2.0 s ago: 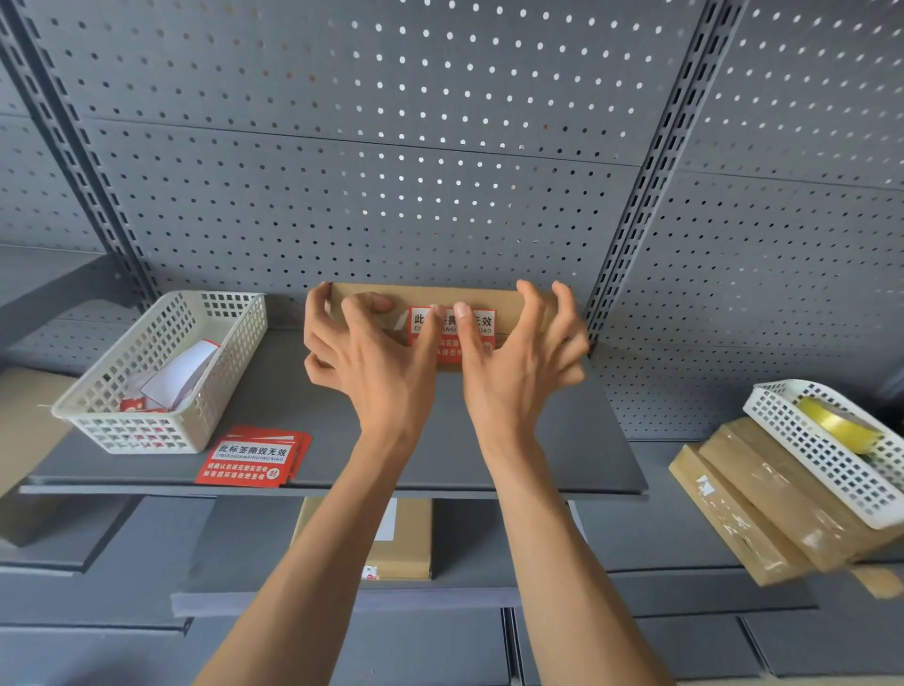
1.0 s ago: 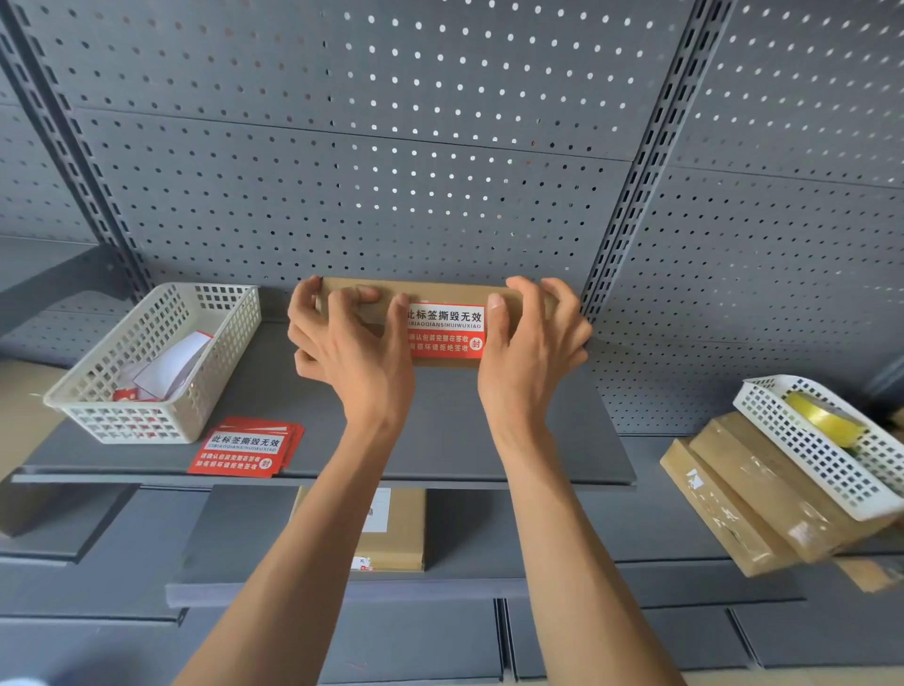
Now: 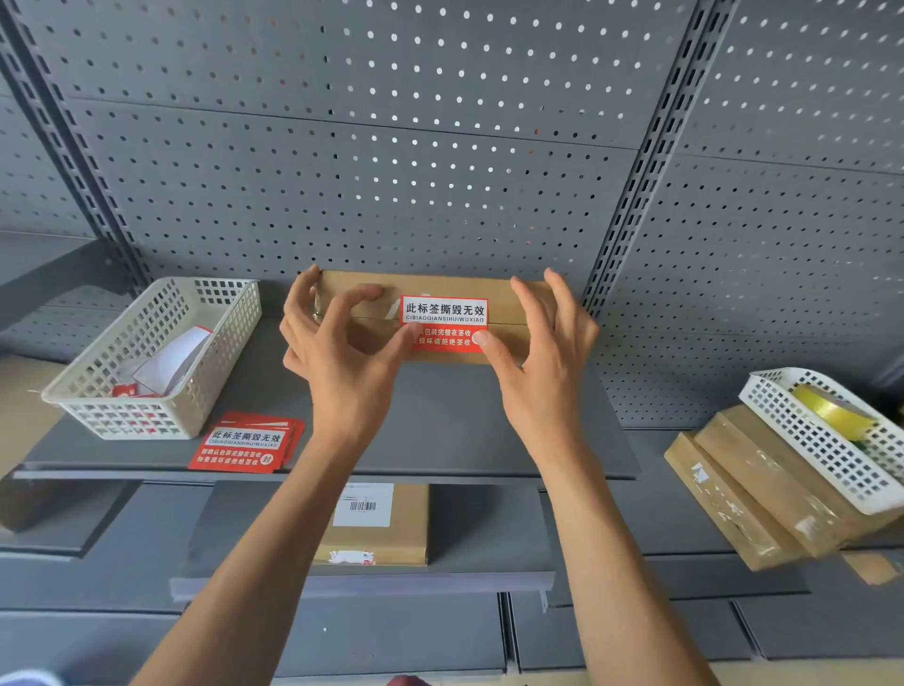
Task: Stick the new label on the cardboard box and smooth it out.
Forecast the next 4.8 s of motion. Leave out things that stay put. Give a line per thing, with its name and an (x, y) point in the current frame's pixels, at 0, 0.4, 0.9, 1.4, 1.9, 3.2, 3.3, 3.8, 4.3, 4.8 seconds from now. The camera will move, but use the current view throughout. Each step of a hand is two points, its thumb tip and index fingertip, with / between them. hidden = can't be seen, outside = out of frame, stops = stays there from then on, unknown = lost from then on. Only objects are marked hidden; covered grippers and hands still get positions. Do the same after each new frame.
left hand: (419, 326)/(388, 294) (423, 346)/(391, 300) (445, 352)/(387, 300) (446, 345)/(388, 297) (434, 346)/(399, 296) (422, 354)/(392, 297) (403, 348)/(388, 299) (438, 308)/(398, 272) (387, 303)/(387, 271) (408, 288)/(383, 276)
right hand: (483, 325)/(517, 283) (477, 343)/(512, 289) (460, 348)/(509, 284) (458, 344)/(508, 283) (480, 343)/(506, 292) (483, 355)/(507, 301) (498, 353)/(510, 302) (456, 308)/(496, 281) (512, 318)/(502, 282) (464, 285)/(490, 274)

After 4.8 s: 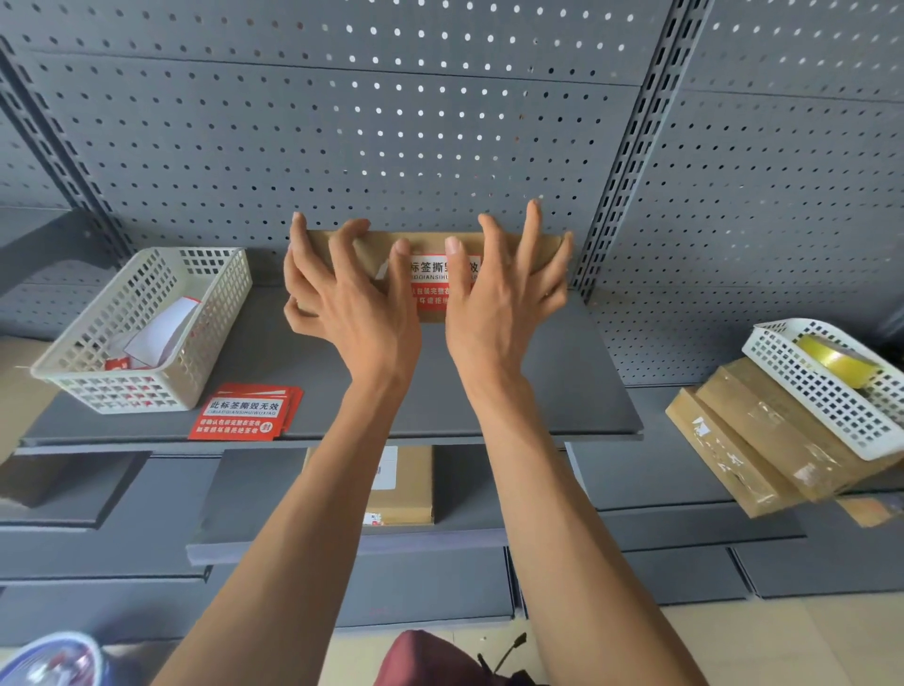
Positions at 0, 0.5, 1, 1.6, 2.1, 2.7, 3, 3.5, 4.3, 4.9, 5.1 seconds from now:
left hand: (398, 245)/(371, 234) (408, 243)/(365, 235) (366, 245)/(360, 232) (369, 259)/(357, 238) (377, 261)/(358, 218) (418, 328)/(368, 235) (446, 330)/(375, 231) (406, 262)/(383, 219) (440, 333)/(391, 225) (428, 269)/(404, 230) (388, 275)/(397, 237)
right hand: (457, 240)/(484, 228) (445, 239)/(494, 214) (494, 250)/(510, 217) (496, 259)/(505, 223) (492, 263)/(499, 227) (477, 322)/(498, 242) (440, 319)/(488, 234) (481, 260)/(487, 233) (444, 312)/(490, 224) (460, 260)/(493, 234) (499, 260)/(497, 239)

